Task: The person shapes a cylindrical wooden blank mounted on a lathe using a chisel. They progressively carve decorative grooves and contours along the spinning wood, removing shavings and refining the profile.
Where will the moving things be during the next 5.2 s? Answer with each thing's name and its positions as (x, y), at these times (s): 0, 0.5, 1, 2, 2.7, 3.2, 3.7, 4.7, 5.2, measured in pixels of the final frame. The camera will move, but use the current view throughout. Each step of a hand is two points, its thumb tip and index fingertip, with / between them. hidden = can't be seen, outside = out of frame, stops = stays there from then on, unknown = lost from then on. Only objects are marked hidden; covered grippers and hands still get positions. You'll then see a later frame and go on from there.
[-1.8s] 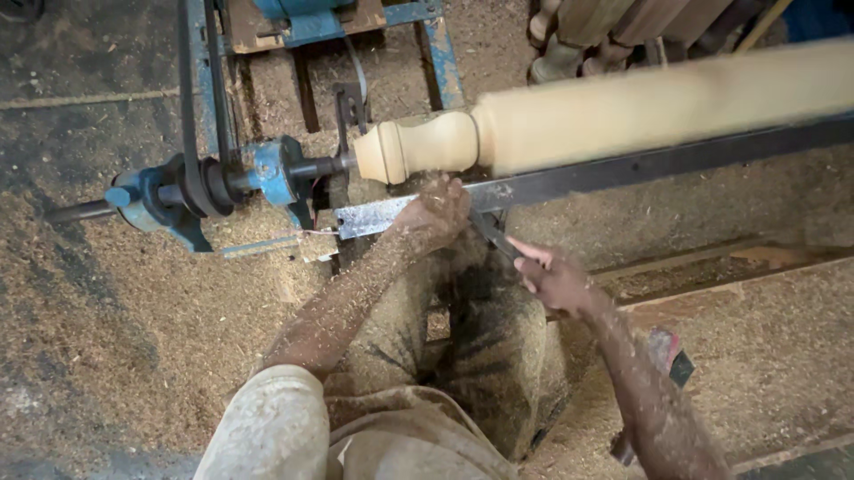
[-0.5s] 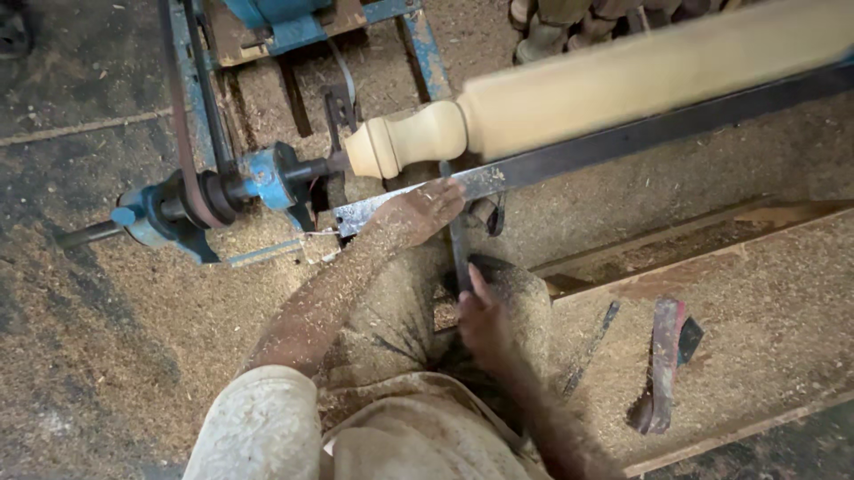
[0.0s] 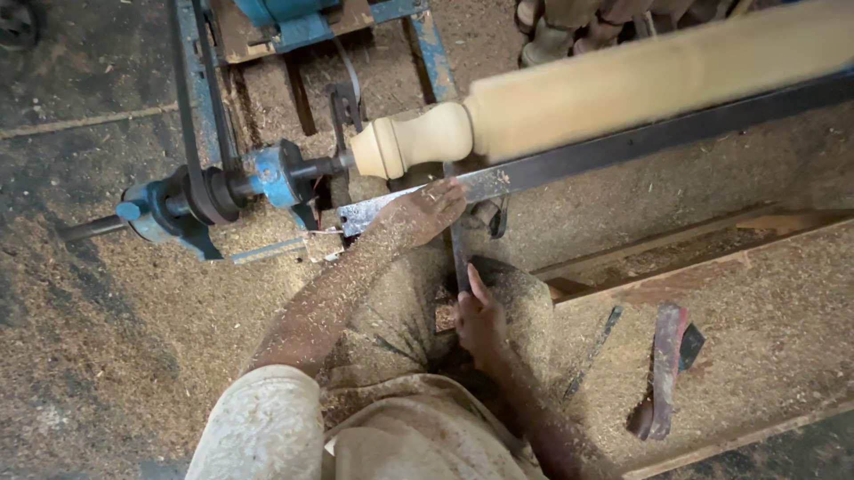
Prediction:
long dark steel chisel: (459, 249) (464, 246) (468, 244) (484, 234) (502, 218) (462, 253) (464, 247) (461, 248) (449, 257)
left hand: (438, 219)/(461, 200) (434, 218)/(454, 197) (436, 221)/(451, 197) (405, 188)/(443, 183) (416, 187)/(437, 178) (409, 195)/(436, 192) (405, 198)/(432, 191) (421, 226)/(440, 205) (421, 224)/(442, 203)
right hand: (464, 297)/(468, 269) (475, 292)/(477, 263) (488, 286)/(488, 257) (509, 264)/(497, 236) (529, 235)/(516, 215) (484, 296)/(480, 266) (484, 289)/(480, 260) (483, 287)/(481, 260) (459, 296)/(462, 271)

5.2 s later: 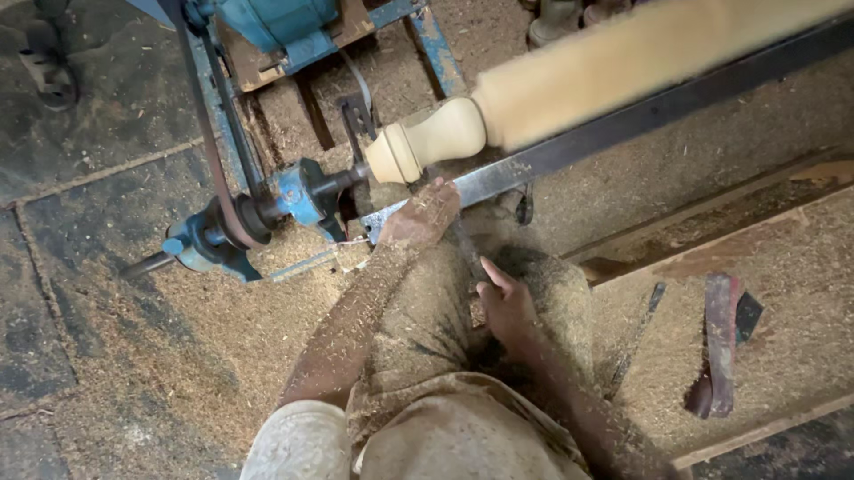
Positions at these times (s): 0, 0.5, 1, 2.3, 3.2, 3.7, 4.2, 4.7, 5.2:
long dark steel chisel: (467, 249) (458, 251) (472, 247) (482, 243) (502, 238) (635, 337) (602, 322) stops
narrow flat steel chisel: (635, 340) (635, 340) (635, 340) (635, 340) (635, 340) (635, 340) (635, 340) (635, 340) (654, 334)
left hand: (437, 218)/(454, 195) (439, 221)/(456, 188) (443, 220)/(464, 193) (459, 212)/(483, 192) (461, 211)/(471, 188) (335, 312)/(323, 284) (339, 345)/(340, 328) (444, 235)/(398, 203) (572, 292)/(571, 273)
right hand: (481, 288)/(482, 262) (461, 294)/(469, 266) (485, 286)/(488, 260) (486, 293)/(491, 267) (527, 278)/(522, 249) (622, 387)/(627, 373) (611, 385)/(618, 381) (656, 376)/(646, 366) (623, 369)/(628, 373)

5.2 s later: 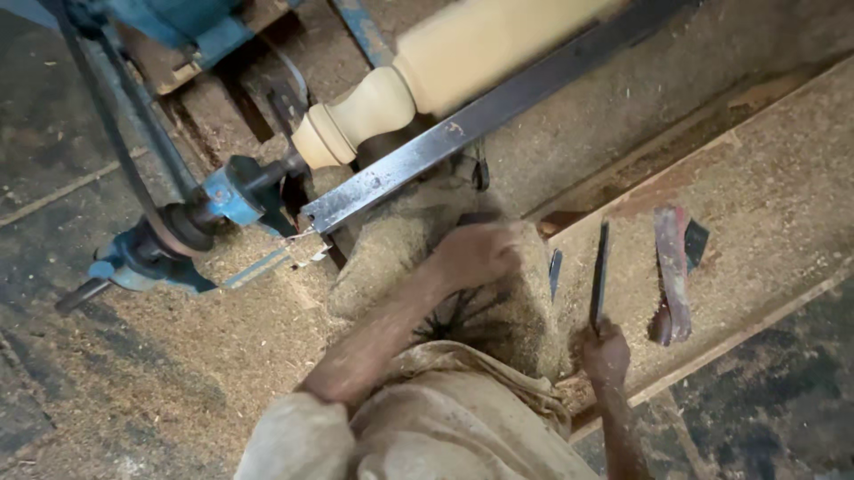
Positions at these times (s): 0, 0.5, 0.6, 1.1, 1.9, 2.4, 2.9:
narrow flat steel chisel: (599, 283) (535, 239) (480, 204) (456, 176) (450, 174) (444, 175) (428, 175)
left hand: (518, 252)/(518, 235) (378, 240)/(375, 218) (399, 220)/(403, 206) (432, 192)/(450, 162) (433, 187)/(451, 154) (431, 183)/(448, 153) (447, 180)/(442, 152)
right hand: (591, 327)/(598, 330) (529, 285)/(527, 286) (486, 267)/(485, 274) (448, 246)/(455, 216) (446, 241)/(458, 214) (436, 241)/(448, 212) (418, 237)/(438, 210)

